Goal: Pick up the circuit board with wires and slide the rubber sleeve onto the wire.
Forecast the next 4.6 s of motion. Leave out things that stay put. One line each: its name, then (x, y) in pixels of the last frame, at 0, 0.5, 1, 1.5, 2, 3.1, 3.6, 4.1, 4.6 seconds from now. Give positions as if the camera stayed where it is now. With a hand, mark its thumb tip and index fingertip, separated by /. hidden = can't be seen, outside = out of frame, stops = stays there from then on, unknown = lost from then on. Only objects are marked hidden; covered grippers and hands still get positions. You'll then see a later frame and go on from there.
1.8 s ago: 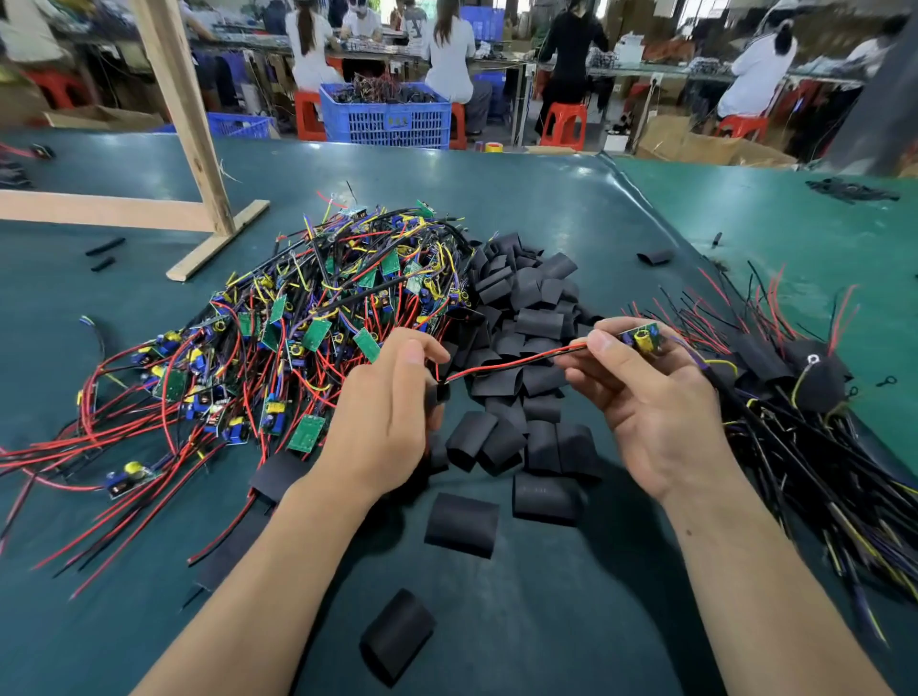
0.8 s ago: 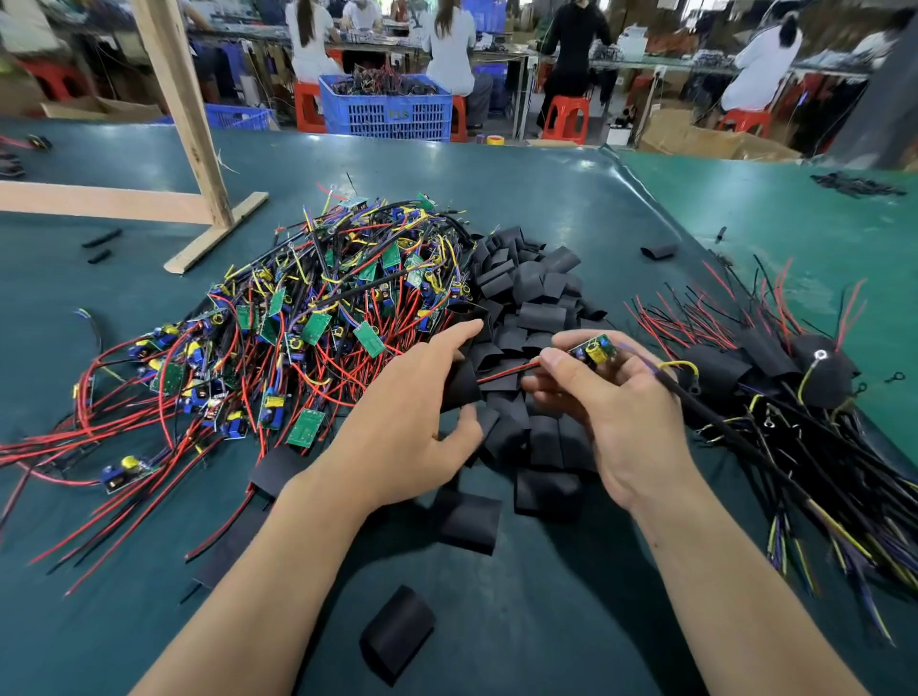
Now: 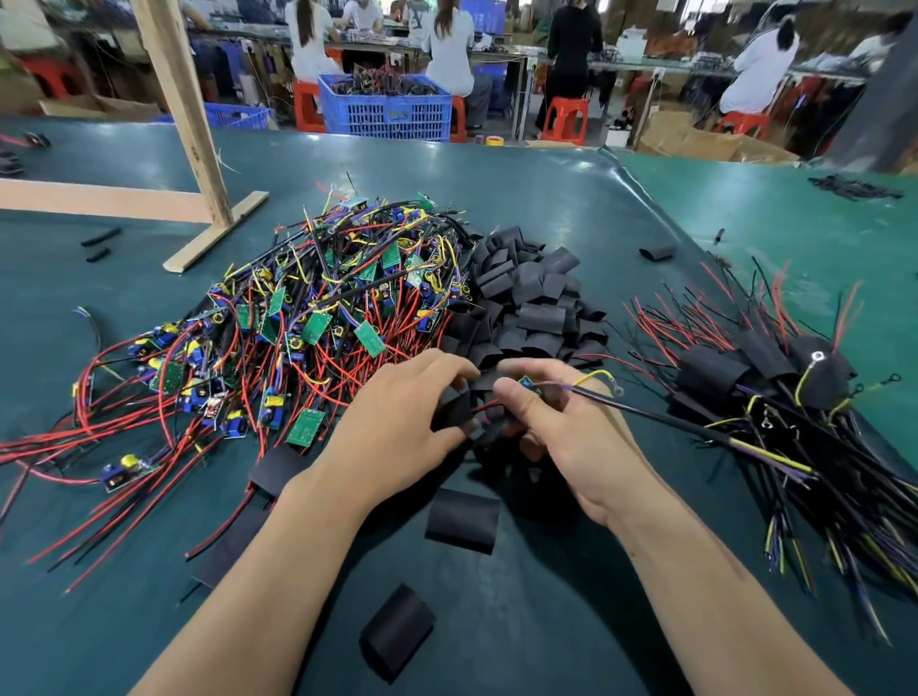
circuit board with wires: (525, 387) (522, 388) (498, 394) (510, 384) (509, 376) (505, 382) (505, 380) (526, 367) (534, 370)
black rubber sleeve: (455, 410) (468, 417) (459, 390) (487, 388) (477, 385) (478, 389) (468, 381) (487, 370) (497, 372)
left hand: (473, 420)/(478, 365) (470, 425)/(479, 388) (453, 411)/(470, 376) (498, 410)/(497, 352) (491, 402)/(495, 333) (486, 402)/(495, 361) (489, 397)/(485, 353) (486, 397)/(473, 337) (487, 395)/(473, 356)
right hand: (493, 382)/(493, 376) (502, 389)/(504, 381) (496, 388)/(508, 380) (513, 372)/(521, 362) (518, 376)/(519, 362) (499, 384)/(500, 380) (546, 340)/(525, 371) (566, 332)/(535, 361) (549, 349)/(534, 368)

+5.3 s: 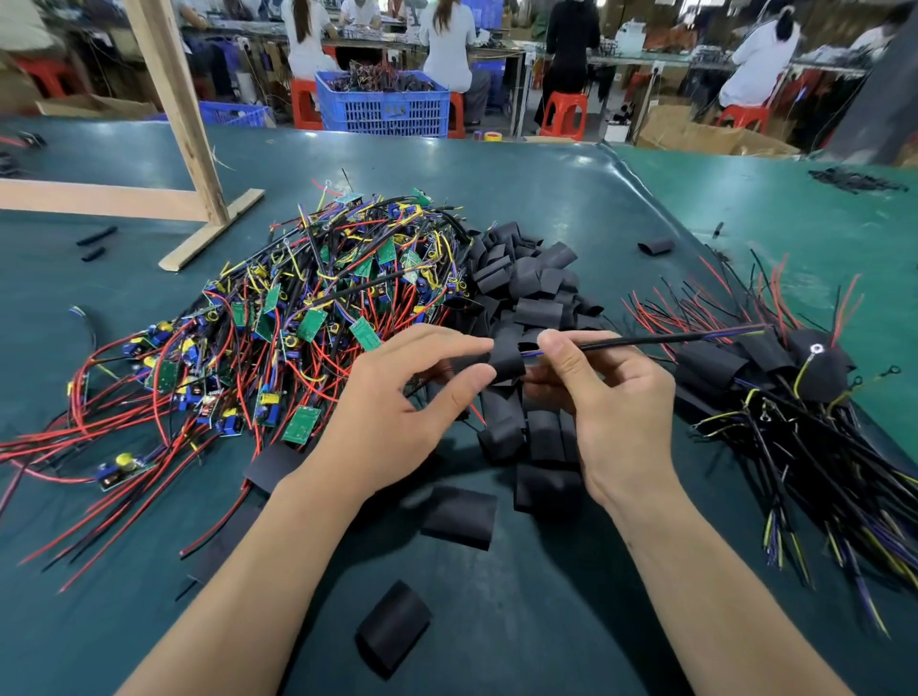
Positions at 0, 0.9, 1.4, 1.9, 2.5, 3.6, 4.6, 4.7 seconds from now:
circuit board with wires: (528, 353) (506, 371) (507, 378) (732, 302) (795, 350) hidden hidden hidden
black rubber sleeve: (495, 360) (468, 373) (471, 378) (713, 286) (802, 335) hidden hidden hidden
circuit board with wires: (364, 334) (364, 334) (364, 334) (364, 334) (364, 334) (364, 334) (360, 332) (371, 314)
left hand: (483, 370)/(484, 341) (478, 398)/(475, 363) (487, 405)/(485, 366) (450, 350)/(442, 308) (451, 351)/(451, 314) (406, 379)/(396, 347) (372, 340)/(351, 310) (383, 327)/(363, 291)
right hand: (546, 331)/(543, 339) (517, 367)/(510, 361) (499, 387)/(493, 388) (730, 295)/(714, 319) (713, 341)/(708, 332) (596, 343)/(588, 347) (587, 347)/(576, 351) (585, 348)/(575, 351)

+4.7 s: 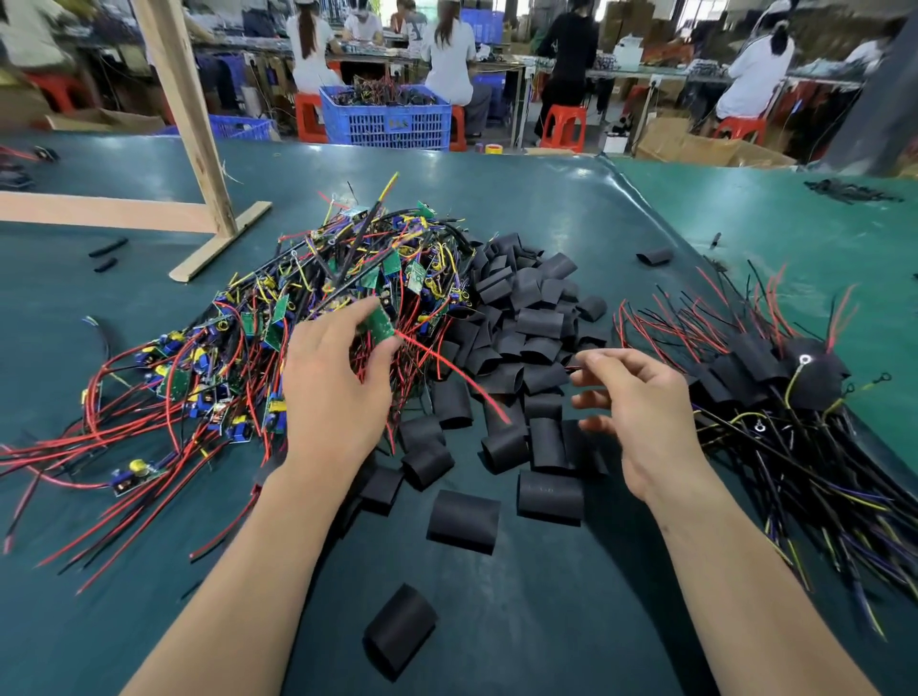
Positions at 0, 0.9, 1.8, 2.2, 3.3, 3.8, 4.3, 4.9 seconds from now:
circuit board with wires: (379, 324) (479, 351) (430, 321) (491, 363) (518, 358) (613, 321) (598, 326) (633, 329)
black rubber sleeve: hidden hidden (481, 427) (481, 427) (481, 427) (481, 427) (473, 428) (449, 371)
left hand: (389, 337)/(370, 302) (458, 349)/(477, 337) (413, 325)/(424, 315) (472, 358)/(491, 355) (497, 372)/(511, 359) (464, 438)/(519, 420) (494, 440)/(503, 408) (458, 389)/(460, 357)
right hand: (586, 356)/(576, 360) (530, 360)/(515, 362) (514, 376)/(510, 369) (522, 373)/(514, 353) (530, 357)/(513, 345) (631, 317)/(609, 314) (612, 320)/(596, 320) (631, 328)/(623, 308)

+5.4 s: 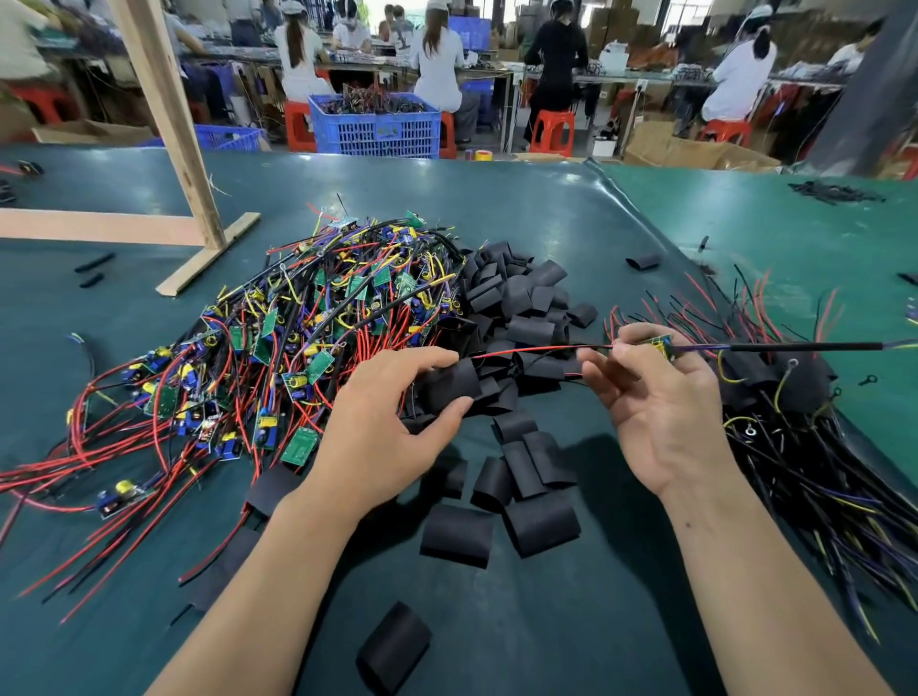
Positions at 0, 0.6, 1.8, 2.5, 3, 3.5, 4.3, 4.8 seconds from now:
circuit board with wires: (657, 349) (644, 346) (618, 364) (562, 379) (530, 392) (506, 376) (505, 381) (511, 391)
black rubber sleeve: (449, 385) (447, 379) (426, 357) (475, 403) (478, 401) (462, 394) (464, 395) (471, 399)
left hand: (465, 402)/(454, 357) (451, 390)/(448, 352) (437, 366)/(420, 334) (489, 417)/(483, 369) (489, 413)/(480, 369) (471, 403)/(478, 363) stops
right hand: (609, 348)/(626, 338) (597, 346)/(602, 336) (567, 360)/(577, 355) (548, 354)/(525, 368) (544, 346)/(520, 377) (522, 373)/(526, 366) (514, 397)/(517, 376) (527, 410)/(525, 388)

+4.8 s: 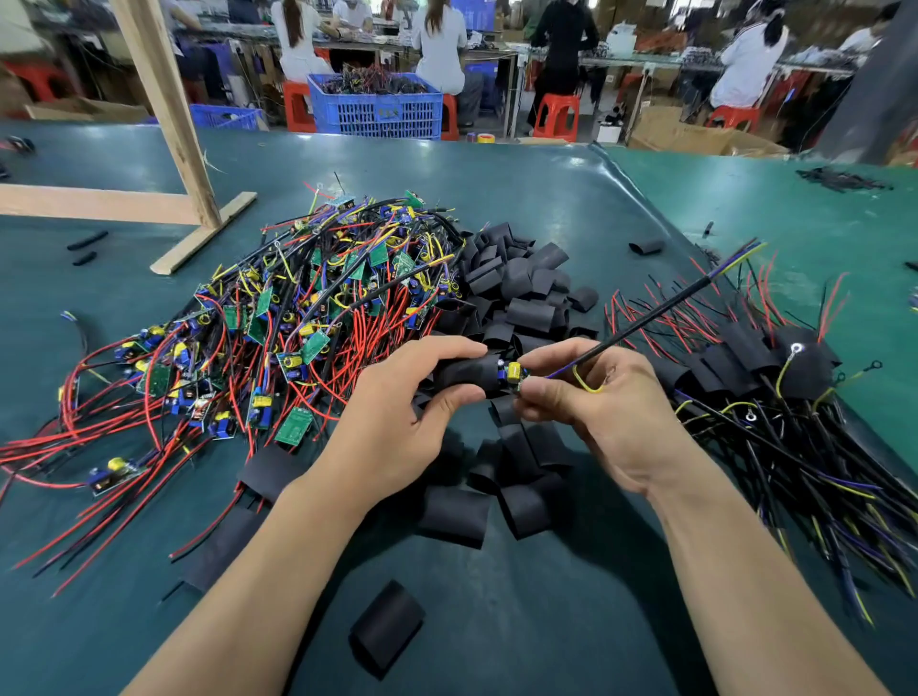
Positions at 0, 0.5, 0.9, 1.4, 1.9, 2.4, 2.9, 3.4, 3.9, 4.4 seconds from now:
circuit board with wires: (509, 372) (513, 374) (515, 379) (507, 383) (503, 388) (502, 371) (516, 351) (515, 352) (520, 356) (538, 340)
black rubber sleeve: (468, 375) (471, 381) (470, 385) (478, 387) (479, 393) (478, 382) (484, 359) (480, 358) (483, 357) (518, 331)
left hand: (475, 384)/(480, 344) (481, 390)/(491, 348) (481, 395)/(497, 349) (489, 400)/(507, 350) (485, 413)/(497, 326) (487, 406)/(488, 317) (478, 386)/(457, 346) (469, 378)/(453, 341) (470, 382)/(455, 326) (468, 359)/(440, 418)
right hand: (526, 391)/(524, 369) (522, 390)/(523, 371) (533, 393)/(526, 371) (514, 392)/(510, 371) (506, 397)/(504, 385) (496, 375)/(497, 359) (524, 356)/(533, 338) (540, 337)/(534, 347) (537, 336)/(543, 351) (527, 355)/(531, 357)

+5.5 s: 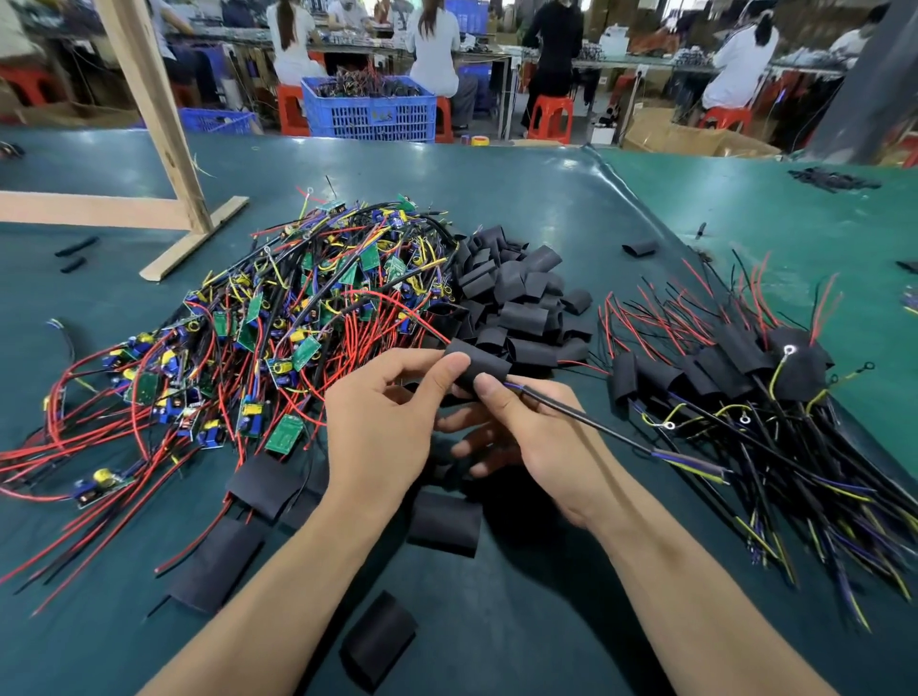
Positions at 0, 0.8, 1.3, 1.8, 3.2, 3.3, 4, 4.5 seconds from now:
circuit board with wires: (499, 379) (618, 322) hidden hidden hidden hidden hidden hidden
black rubber sleeve: (478, 367) (603, 311) (646, 331) (694, 354) (694, 354) (694, 354) (694, 354) hidden
circuit board with wires: (306, 352) (306, 352) (306, 352) hidden (305, 355) (309, 354) (482, 352) (587, 317)
left hand: (460, 355)/(458, 359) (428, 344)/(437, 330) (417, 362)/(423, 351) (324, 342)/(304, 315) (302, 365)/(284, 349) (305, 363)/(289, 351) (453, 362)/(465, 332) (411, 343)/(410, 338)
right hand: (477, 379)/(453, 393) (603, 323)/(584, 334) (648, 328)/(625, 322) (580, 339)/(562, 331) (567, 357)/(550, 339) (566, 358)/(549, 340) (519, 346)/(471, 348) (601, 320)/(602, 299)

